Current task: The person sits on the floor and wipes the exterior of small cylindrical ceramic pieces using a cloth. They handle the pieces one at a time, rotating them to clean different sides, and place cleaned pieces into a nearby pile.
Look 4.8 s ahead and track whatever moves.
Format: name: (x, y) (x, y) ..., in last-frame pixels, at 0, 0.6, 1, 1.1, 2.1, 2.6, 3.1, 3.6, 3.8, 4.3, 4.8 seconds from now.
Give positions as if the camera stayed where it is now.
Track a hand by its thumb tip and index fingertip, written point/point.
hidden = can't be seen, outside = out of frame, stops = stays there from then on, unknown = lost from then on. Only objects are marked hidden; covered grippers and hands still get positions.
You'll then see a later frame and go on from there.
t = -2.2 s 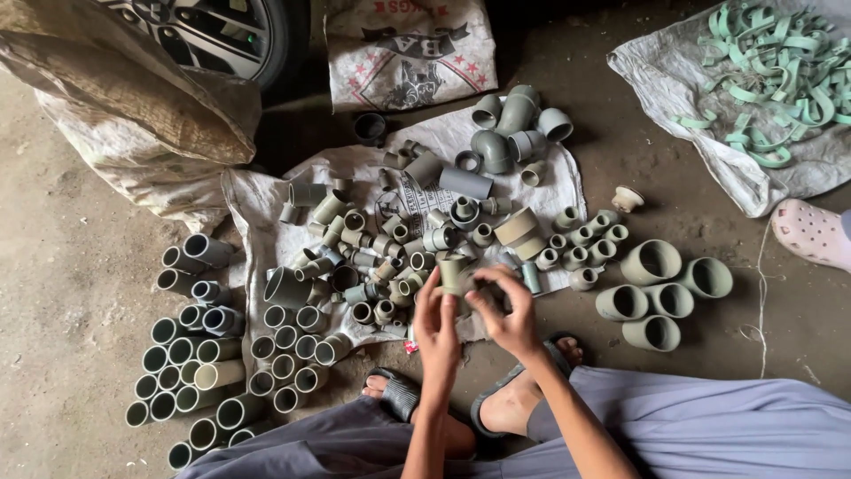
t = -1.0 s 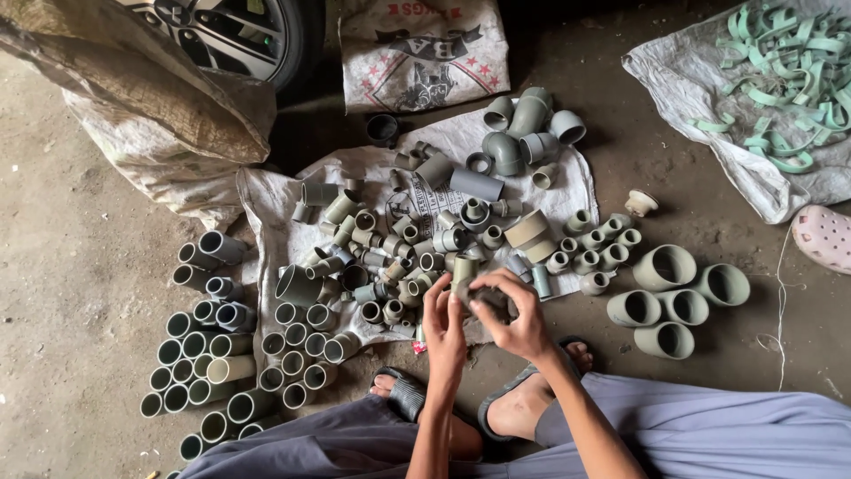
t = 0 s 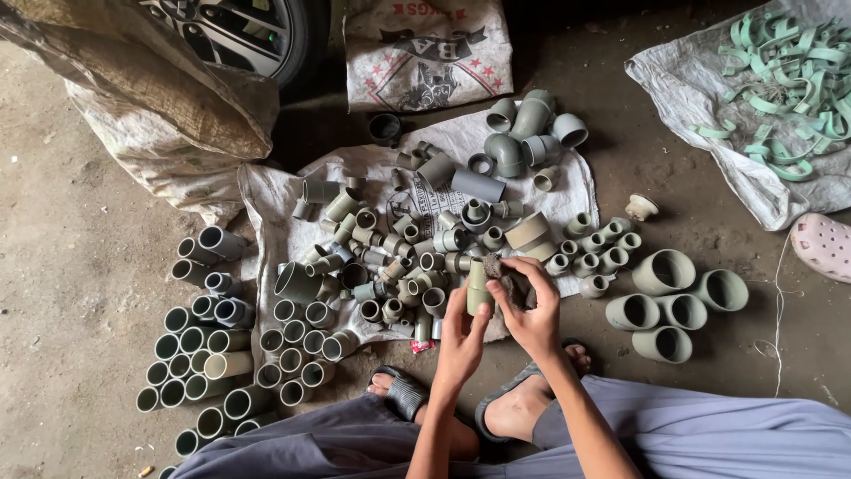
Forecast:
grey-green cylindrical pipe fitting: (477, 289) (459, 278) (472, 283) (470, 277) (463, 281) (453, 279) (489, 286) (490, 292) (495, 286) (480, 283) (479, 280)
grey-brown wiping cloth: (512, 283) (494, 310) (508, 289) (506, 295) (507, 304) (495, 305) (526, 286) (529, 289) (532, 285) (521, 293) (516, 288)
left hand: (484, 305)/(475, 274) (448, 300)/(454, 279) (483, 302)/(462, 269) (468, 297)/(449, 266) (453, 302)/(463, 296) (452, 301)/(442, 292) (488, 308)/(478, 305) (482, 308)/(480, 303) (498, 310)/(493, 289) (472, 300)/(474, 281) (492, 304)/(475, 273)
right hand: (492, 278)/(501, 261) (467, 307)/(476, 302) (487, 281)/(494, 275) (477, 287)/(486, 284) (480, 304)/(485, 291) (471, 305)/(471, 290) (510, 273)/(510, 259) (508, 276)/(511, 264) (510, 275)/(515, 264) (496, 286)/(501, 276) (492, 282)/(499, 267)

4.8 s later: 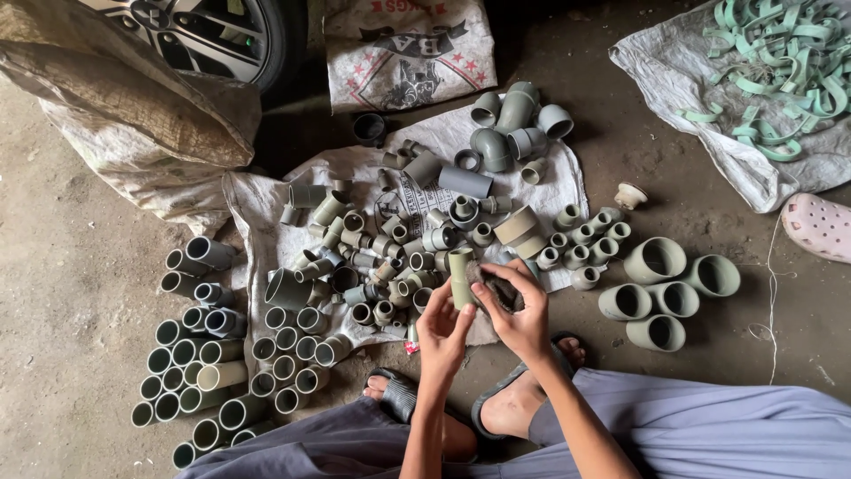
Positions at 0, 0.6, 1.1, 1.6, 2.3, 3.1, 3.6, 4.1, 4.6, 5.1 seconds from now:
grey-green cylindrical pipe fitting: (461, 281) (459, 276) (456, 280) (447, 285) (470, 294) (452, 286) (452, 283) (460, 288) (503, 306) (440, 301)
grey-brown wiping cloth: (497, 287) (500, 299) (495, 301) (494, 303) (505, 293) (490, 297) (490, 299) (497, 298) (520, 279) (482, 311)
left hand: (476, 305)/(458, 273) (458, 304)/(459, 281) (465, 303)/(465, 283) (440, 303)/(453, 285) (465, 310)/(464, 286) (454, 306)/(458, 286) (445, 299)/(430, 277) (441, 301)/(446, 283) (488, 315)/(488, 295) (455, 322)/(435, 301)
right hand: (473, 282)/(479, 267) (476, 302)/(480, 296) (479, 300)/(471, 286) (482, 305)/(474, 290) (486, 279)/(490, 276) (469, 294)/(472, 289) (460, 295)/(465, 285) (470, 289)/(474, 281) (497, 268)/(499, 261) (458, 302)/(459, 288)

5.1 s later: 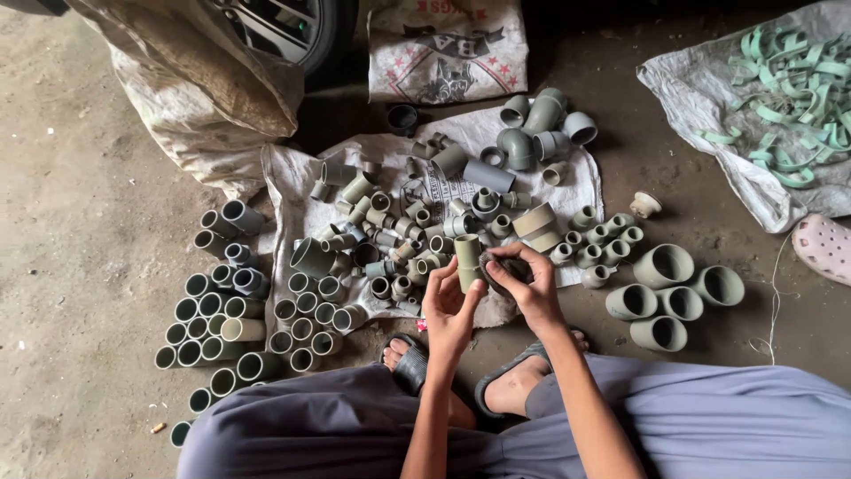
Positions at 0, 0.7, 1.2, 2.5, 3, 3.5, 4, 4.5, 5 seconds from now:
grey-green cylindrical pipe fitting: (469, 263) (434, 214) (453, 167) (445, 208) (514, 196) (471, 194) (433, 235) (315, 281) (285, 447)
grey-brown wiping cloth: (508, 273) (477, 243) (496, 185) (502, 244) (572, 214) (521, 207) (535, 251) (539, 245) (542, 278)
left hand: (481, 283)/(464, 263) (432, 237)/(425, 213) (451, 187)/(444, 169) (439, 235)/(430, 221) (518, 222)/(503, 187) (464, 220)/(465, 187) (430, 261)/(422, 225) (317, 324)/(299, 278) outside/(250, 420)
right hand: (488, 262)/(489, 251) (456, 230)/(456, 211) (475, 174)/(475, 156) (474, 223)/(477, 210) (550, 187)/(553, 169) (490, 194)/(496, 179) (508, 219)/(517, 202) (526, 81)/(585, 141) (491, 180)/(534, 190)

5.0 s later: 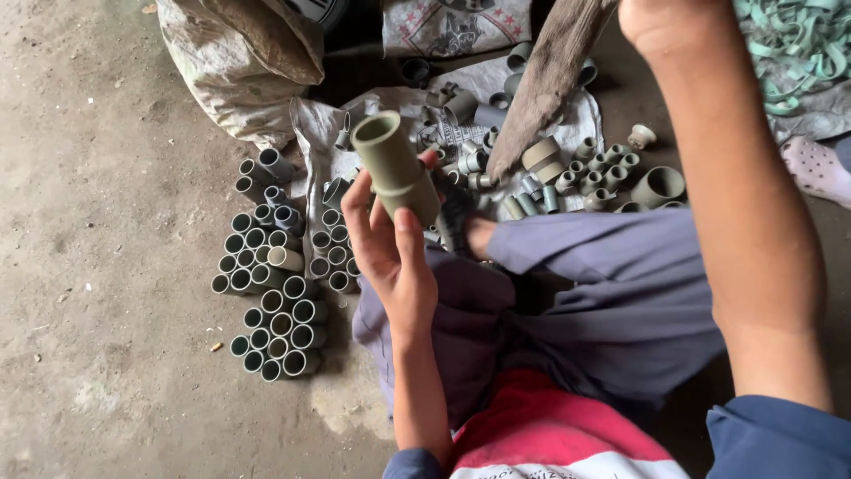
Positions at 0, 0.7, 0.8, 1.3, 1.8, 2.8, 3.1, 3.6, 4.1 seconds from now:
grey-green cylindrical pipe fitting: (396, 170) (450, 169) (463, 178) (486, 202) (480, 176) (468, 176) (473, 167) (481, 170) (473, 165)
grey-brown wiping cloth: (548, 73) (500, 187) (507, 186) (521, 205) (516, 191) (520, 190) (516, 196) (526, 184) (519, 180)
left hand: (403, 210)/(372, 161) (446, 189)/(424, 150) (454, 191)/(440, 156) (478, 215)/(471, 184) (470, 189)/(462, 162) (455, 191)/(446, 160) (465, 179)/(459, 148) (463, 184)/(469, 162) (481, 183)/(462, 156)
right hand: (517, 0)/(542, 7) (498, 148)/(493, 132) (494, 160)/(494, 144) (504, 196)/(504, 184) (490, 184)/(491, 176) (498, 188)/(503, 171) (493, 184)/(496, 171) (496, 179)/(499, 170) (499, 166)/(498, 158)

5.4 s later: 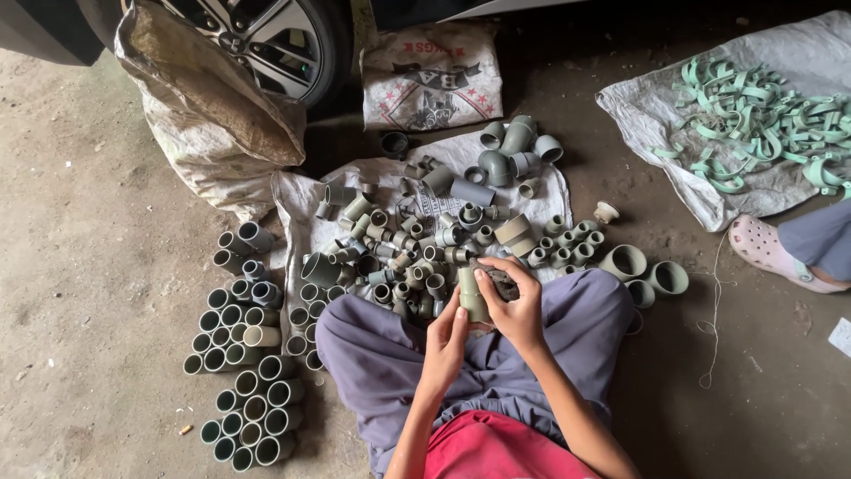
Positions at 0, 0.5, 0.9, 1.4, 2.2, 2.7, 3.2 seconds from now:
grey-green cylindrical pipe fitting: (473, 294) (469, 289) (474, 280) (472, 288) (464, 285) (462, 279) (446, 276)
grey-brown wiping cloth: (503, 286) (499, 281) (501, 276) (500, 278) (493, 279) (490, 277) (482, 287)
left hand: (460, 308)/(461, 282) (467, 301)/(460, 281) (486, 303)/(469, 280) (468, 301)/(467, 291) (458, 299)/(455, 282) (474, 299)/(454, 271) (441, 293)/(438, 272)
right hand: (480, 269)/(478, 263) (476, 268)/(475, 260) (482, 259)/(480, 251) (476, 264)/(475, 258) (474, 263)/(470, 257) (472, 265)/(469, 257) (462, 282)/(462, 278)

